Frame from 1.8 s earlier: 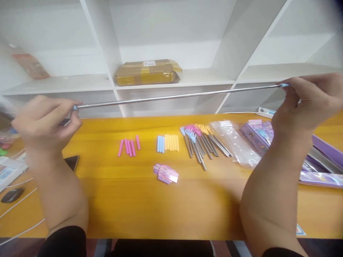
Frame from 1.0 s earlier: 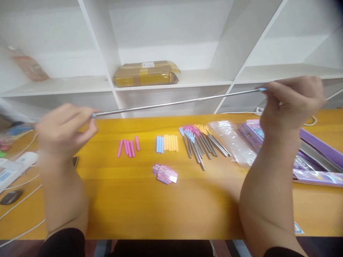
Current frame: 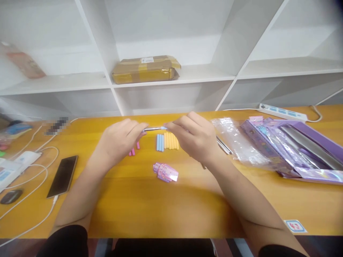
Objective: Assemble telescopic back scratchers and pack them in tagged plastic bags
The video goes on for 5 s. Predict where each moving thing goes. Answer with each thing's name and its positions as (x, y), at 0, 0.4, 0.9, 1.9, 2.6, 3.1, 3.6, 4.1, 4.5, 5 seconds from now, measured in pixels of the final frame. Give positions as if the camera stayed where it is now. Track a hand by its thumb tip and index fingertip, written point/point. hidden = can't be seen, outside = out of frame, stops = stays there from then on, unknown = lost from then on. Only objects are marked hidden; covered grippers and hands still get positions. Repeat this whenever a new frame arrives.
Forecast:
blue telescopic back scratcher: (154, 129) (154, 133) (155, 133) (160, 105) (174, 105) (173, 104) (176, 99) (156, 126) (156, 128) (157, 129)
left hand: (140, 132)/(143, 132) (143, 133)/(143, 136) (147, 136)/(144, 137) (100, 112)/(97, 113) (90, 118)/(91, 113) (80, 119)/(82, 118) (74, 108)/(78, 107) (143, 133)/(143, 131) (142, 135)/(141, 133) (144, 134)/(139, 135)
right hand: (175, 126)/(166, 130) (168, 131)/(164, 134) (167, 133)/(167, 133) (222, 98)/(223, 99) (252, 98)/(256, 93) (256, 95)/(257, 93) (268, 88)/(268, 89) (170, 125)/(170, 126) (173, 128)/(172, 128) (172, 129)/(171, 129)

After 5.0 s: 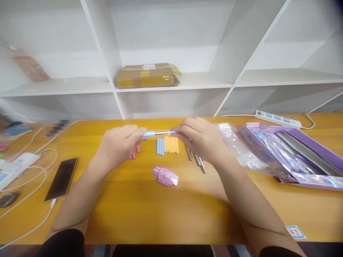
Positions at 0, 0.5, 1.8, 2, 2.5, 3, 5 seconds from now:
blue telescopic back scratcher: (159, 133) (159, 131) (179, 101) (177, 102) (166, 123) (161, 131) (154, 127)
left hand: (147, 138)/(142, 138) (140, 131)/(136, 135) (79, 112)/(77, 110) (77, 113)/(77, 110) (138, 127)/(136, 124) (148, 137)/(147, 136) (142, 132)/(141, 134)
right hand: (174, 133)/(173, 133) (184, 128)/(181, 132) (284, 94)/(276, 91) (278, 98)/(273, 92) (206, 111)/(196, 112) (182, 127)/(176, 129) (249, 126)/(249, 128)

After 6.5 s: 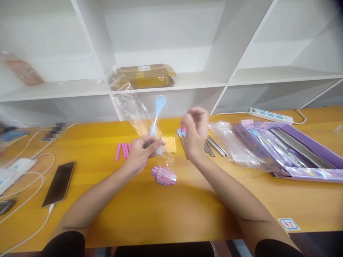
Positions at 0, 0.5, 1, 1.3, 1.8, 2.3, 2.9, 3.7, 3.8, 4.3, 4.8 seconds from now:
blue telescopic back scratcher: (155, 123) (178, 114) (155, 148) (156, 149) (156, 146) (154, 140) (151, 134) (138, 130) (137, 128) (132, 123) (137, 121)
clear plastic bag: (138, 118) (137, 112) (97, 110) (99, 113) (101, 113) (103, 110) (113, 107) (111, 107) (112, 107) (123, 114) (134, 118)
left hand: (162, 140)/(162, 145) (161, 139)/(160, 143) (119, 114)/(121, 122) (121, 114)/(122, 125) (122, 114)/(122, 125) (127, 116)/(128, 125) (143, 127)/(143, 129) (129, 118)/(130, 119) (134, 121)/(135, 122) (149, 129)/(151, 132) (156, 134)/(158, 139)
right hand: (185, 116)/(185, 110) (172, 116)/(168, 121) (163, 158)/(163, 156) (162, 156)/(166, 157) (165, 152)/(169, 153) (165, 148)/(166, 147) (158, 144)/(160, 136) (160, 157)/(158, 149) (156, 154)/(160, 149) (157, 143)/(166, 142) (160, 140)/(164, 140)

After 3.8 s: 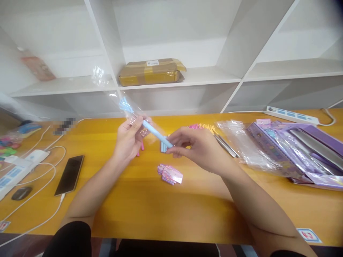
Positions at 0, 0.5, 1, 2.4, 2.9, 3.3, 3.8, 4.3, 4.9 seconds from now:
blue telescopic back scratcher: (146, 124) (140, 119) (145, 117) (156, 119) (153, 116) (155, 115) (158, 118) (160, 120) (158, 127)
clear plastic bag: (121, 101) (131, 110) (142, 114) (153, 113) (149, 107) (148, 101) (152, 100) (155, 104) (156, 119)
left hand: (142, 117)/(143, 118) (157, 126)/(159, 129) (164, 131)/(166, 136) (168, 139)/(166, 131) (168, 143)/(164, 129) (170, 143)/(169, 129) (168, 149)/(171, 126) (165, 151)/(169, 140) (154, 142)/(162, 133)
right hand: (165, 152)/(168, 147) (166, 140)/(175, 140) (168, 138)/(173, 138) (170, 140)/(170, 140) (171, 135)/(172, 127) (166, 140)/(172, 147) (167, 144)/(170, 152) (170, 146)/(172, 157) (166, 152)/(172, 160)

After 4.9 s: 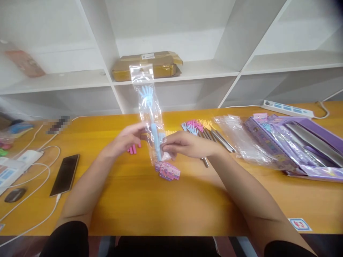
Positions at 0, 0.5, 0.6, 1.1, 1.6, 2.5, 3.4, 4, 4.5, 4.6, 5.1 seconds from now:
blue telescopic back scratcher: (153, 124) (146, 157) (148, 159) (151, 163) (150, 166) (154, 176) (155, 178) (156, 179) (155, 178) stops
clear plastic bag: (151, 116) (146, 151) (147, 154) (150, 158) (149, 160) (153, 168) (154, 170) (156, 170) (155, 170) stops
pink paper tag: (170, 171) (170, 171) (170, 171) (174, 170) (172, 161) (161, 126) (155, 132) (156, 139) (154, 140) stops
left hand: (150, 139)/(158, 130) (147, 125)/(143, 124) (149, 130)/(144, 130) (150, 131)/(146, 132) (149, 123)/(144, 135) (150, 123)/(153, 141) (151, 125)/(156, 140) (151, 125)/(153, 140) (150, 124)/(153, 139) (150, 124)/(153, 138) (147, 123)/(154, 135)
right hand: (162, 150)/(168, 158) (156, 177)/(155, 182) (158, 177)/(162, 179) (168, 181)/(177, 167) (167, 165)/(172, 162) (167, 128)/(162, 129) (163, 130)/(161, 129) (164, 134)/(153, 136) (163, 137)/(152, 138) stops

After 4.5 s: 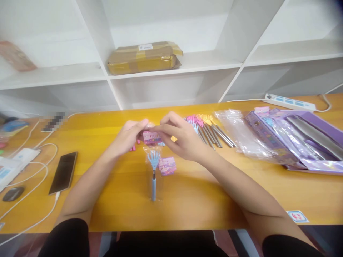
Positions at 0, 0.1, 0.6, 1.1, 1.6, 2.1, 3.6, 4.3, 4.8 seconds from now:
blue telescopic back scratcher: (154, 176) (154, 175) (153, 174) (154, 175) (156, 169) (155, 168) (157, 169) (158, 167) (162, 173)
clear plastic bag: (154, 167) (154, 166) (152, 165) (154, 167) (156, 161) (155, 160) (157, 161) (157, 160) (162, 165)
pink paper tag: (152, 136) (152, 136) (151, 138) (153, 137) (155, 132) (155, 133) (155, 131) (152, 133) (160, 135)
left hand: (148, 120)/(151, 135) (148, 119)/(152, 134) (145, 118)/(153, 131) (149, 120)/(157, 132) (161, 137)/(159, 136) (159, 139)/(157, 137) (156, 136)/(156, 128) (151, 136)/(154, 128) (157, 139)/(160, 131)
right hand: (162, 133)/(151, 134) (162, 133)/(150, 134) (163, 132)/(150, 135) (159, 132)/(156, 121) (165, 126)/(161, 129) (164, 135)/(163, 138) (158, 136)/(154, 126) (168, 146)/(160, 140) (161, 182)/(164, 176)

